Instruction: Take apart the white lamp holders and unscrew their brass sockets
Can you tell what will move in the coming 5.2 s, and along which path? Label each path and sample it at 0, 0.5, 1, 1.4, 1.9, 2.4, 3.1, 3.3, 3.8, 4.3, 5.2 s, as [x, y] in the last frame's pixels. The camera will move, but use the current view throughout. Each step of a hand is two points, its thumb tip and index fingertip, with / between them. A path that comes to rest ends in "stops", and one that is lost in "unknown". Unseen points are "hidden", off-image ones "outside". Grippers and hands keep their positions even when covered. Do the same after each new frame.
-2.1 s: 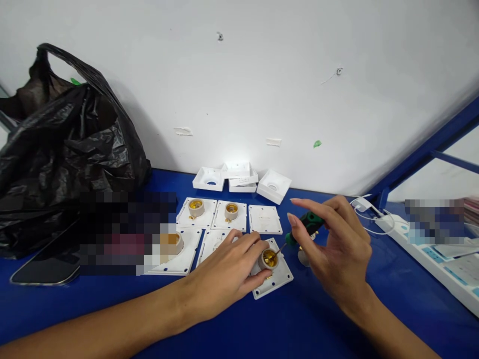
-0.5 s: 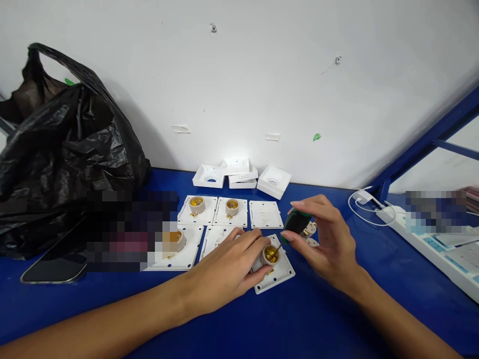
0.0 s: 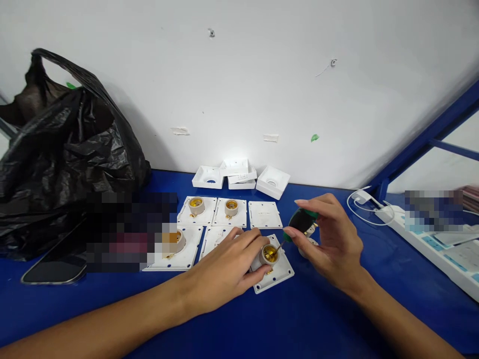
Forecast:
green and black screwdriver: [296, 227] [294, 227] [295, 223] [291, 226] [292, 232] [294, 245] [292, 243] [294, 243] [295, 230] [290, 234] [292, 236]
round ceramic and brass socket: [268, 256] [268, 256] [267, 255] [267, 256] [268, 263] [270, 281] [271, 281] [272, 282] [270, 277] stops
white square base plate: [274, 268] [274, 268] [274, 268] [274, 268] [273, 275] [271, 292] stops
left hand: [268, 269]/[271, 248] [269, 268]/[271, 251] [270, 267]/[272, 249] [270, 267]/[272, 250] [274, 282]/[269, 259] [276, 300]/[273, 279] [276, 301]/[273, 277] [278, 301]/[272, 278] [277, 291]/[272, 273] [277, 290]/[269, 277] [276, 292]/[273, 271]
right hand: [286, 228]/[296, 203] [287, 229]/[297, 203] [281, 228]/[295, 201] [291, 230]/[286, 207] [304, 230]/[292, 213] [316, 239]/[304, 230] [307, 240]/[292, 216] [305, 243]/[290, 213] [304, 228]/[293, 199] [298, 238]/[287, 211] [299, 242]/[288, 214]

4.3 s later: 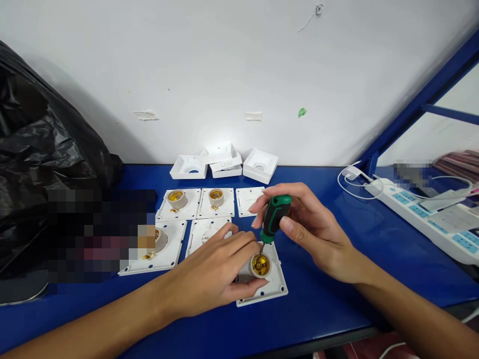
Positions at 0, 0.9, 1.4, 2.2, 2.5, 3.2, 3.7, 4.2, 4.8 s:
green and black screwdriver: [271, 224] [273, 226] [275, 233] [260, 264] [267, 237] [263, 260] [264, 250] [265, 245] [266, 237]
left hand: [267, 278]/[258, 266] [265, 280]/[262, 259] [264, 279]/[261, 258] [270, 276]/[263, 273] [265, 277]/[264, 261] [265, 282]/[260, 273] [266, 281]/[262, 261] [271, 287]/[266, 261] [272, 288]/[266, 259]
right hand: [281, 227]/[266, 198] [281, 232]/[266, 202] [281, 244]/[265, 209] [268, 274]/[231, 249] [267, 260]/[260, 223] [274, 277]/[248, 240] [278, 265]/[252, 229] [280, 257]/[256, 226] [285, 243]/[267, 224]

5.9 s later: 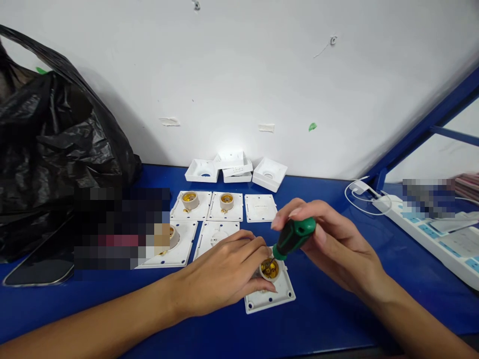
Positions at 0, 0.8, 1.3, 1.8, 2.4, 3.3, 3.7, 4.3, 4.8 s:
green and black screwdriver: [288, 240] [314, 189] [327, 182] [338, 177] [337, 180] [324, 184] [315, 188] [312, 191] [315, 189]
round ceramic and brass socket: [269, 269] [275, 253] [299, 221] [292, 218] [295, 227] stops
left hand: [284, 294]/[270, 265] [280, 264]/[277, 247] [265, 224]/[295, 232] [289, 224]/[283, 214] [287, 230]/[289, 221] [277, 267]/[270, 277] [275, 267]/[268, 278] [275, 270]/[269, 281] [277, 279]/[268, 287]
right hand: [309, 236]/[292, 225] [332, 166]/[325, 159] [343, 161]/[338, 157] [356, 157]/[349, 153] [355, 157]/[349, 153] [334, 165]/[331, 159] [329, 168]/[327, 161] [322, 174]/[321, 164] [321, 174]/[320, 163]

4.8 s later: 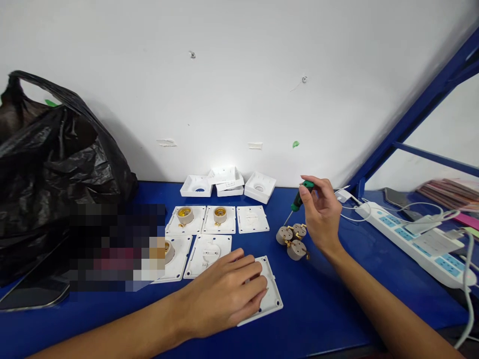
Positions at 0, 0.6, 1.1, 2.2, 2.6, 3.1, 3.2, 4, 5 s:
green and black screwdriver: [298, 201] [297, 204] [276, 207] [275, 211] [275, 210] [262, 212] [258, 215] [253, 222] [280, 212]
white square base plate: [258, 291] [257, 290] [255, 259] [258, 246] [258, 246] [258, 246] [258, 246] [258, 246] [255, 240]
white square base plate: [252, 219] [252, 219] [252, 219] [252, 219] [252, 219] [235, 216] [229, 218] [221, 221] [216, 221]
white plate with brass socket: [220, 218] [220, 218] [220, 218] [222, 217] [252, 254] [265, 294] [265, 294] [266, 294] [263, 286]
left hand: [266, 287]/[259, 296] [266, 298]/[260, 266] [261, 265]/[256, 252] [225, 214]/[228, 205] [258, 252]/[262, 239] [279, 310]/[280, 273] [279, 310]/[280, 271] [275, 311]/[276, 273] [274, 298]/[275, 268]
right hand: [302, 188]/[300, 179] [303, 188]/[303, 181] [283, 202]/[285, 194] [277, 209]/[278, 203] [277, 207]/[279, 201] [268, 215]/[269, 207] [266, 218]/[266, 209] [260, 227]/[260, 215] [285, 201]/[284, 195]

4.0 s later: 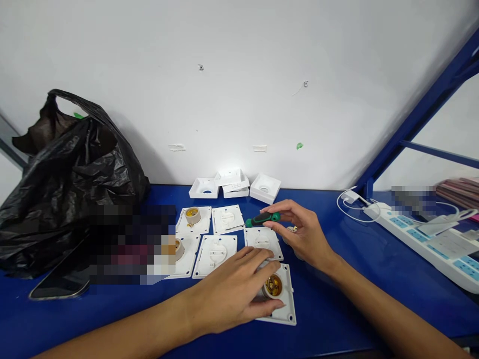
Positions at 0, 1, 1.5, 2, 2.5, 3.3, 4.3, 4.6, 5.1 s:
green and black screwdriver: [258, 219] [285, 210] [278, 208] [280, 209] [292, 203] [302, 216] [282, 240] [279, 229] [280, 239]
white square base plate: [263, 242] [260, 236] [256, 222] [259, 219] [255, 222] [251, 223] stops
white plate with brass socket: [272, 292] [270, 283] [267, 280] [266, 280] [266, 280] [267, 281] stops
left hand: [281, 308]/[282, 271] [281, 295]/[281, 266] [279, 284]/[274, 262] [263, 255]/[254, 234] [258, 249]/[245, 232] [274, 289]/[273, 262] [275, 290]/[270, 272] stops
right hand: [265, 224]/[266, 213] [289, 199]/[289, 194] [282, 204]/[284, 199] [279, 206]/[284, 204] [298, 195]/[300, 190] [298, 206]/[299, 189] [275, 244]/[268, 217] [281, 234]/[269, 205] [291, 247]/[278, 230]

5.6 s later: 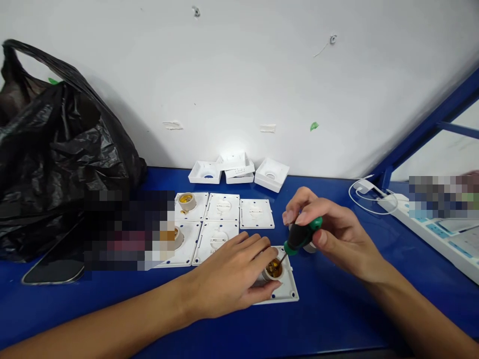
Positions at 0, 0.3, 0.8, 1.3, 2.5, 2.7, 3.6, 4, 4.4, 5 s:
left hand: [283, 284]/[274, 270] [281, 283]/[278, 264] [282, 283]/[273, 269] [281, 284]/[274, 270] [282, 286]/[275, 268] [284, 285]/[276, 268] [286, 291]/[275, 269] [288, 292]/[275, 270] [288, 293]/[277, 267] [284, 289]/[275, 268]
right hand: [316, 238]/[297, 225] [310, 238]/[289, 222] [304, 229]/[296, 202] [301, 236]/[296, 207] [300, 245]/[294, 213] [296, 243]/[291, 209] [297, 244]/[289, 209] [290, 247]/[287, 211] [291, 245]/[292, 209] [284, 252]/[297, 217]

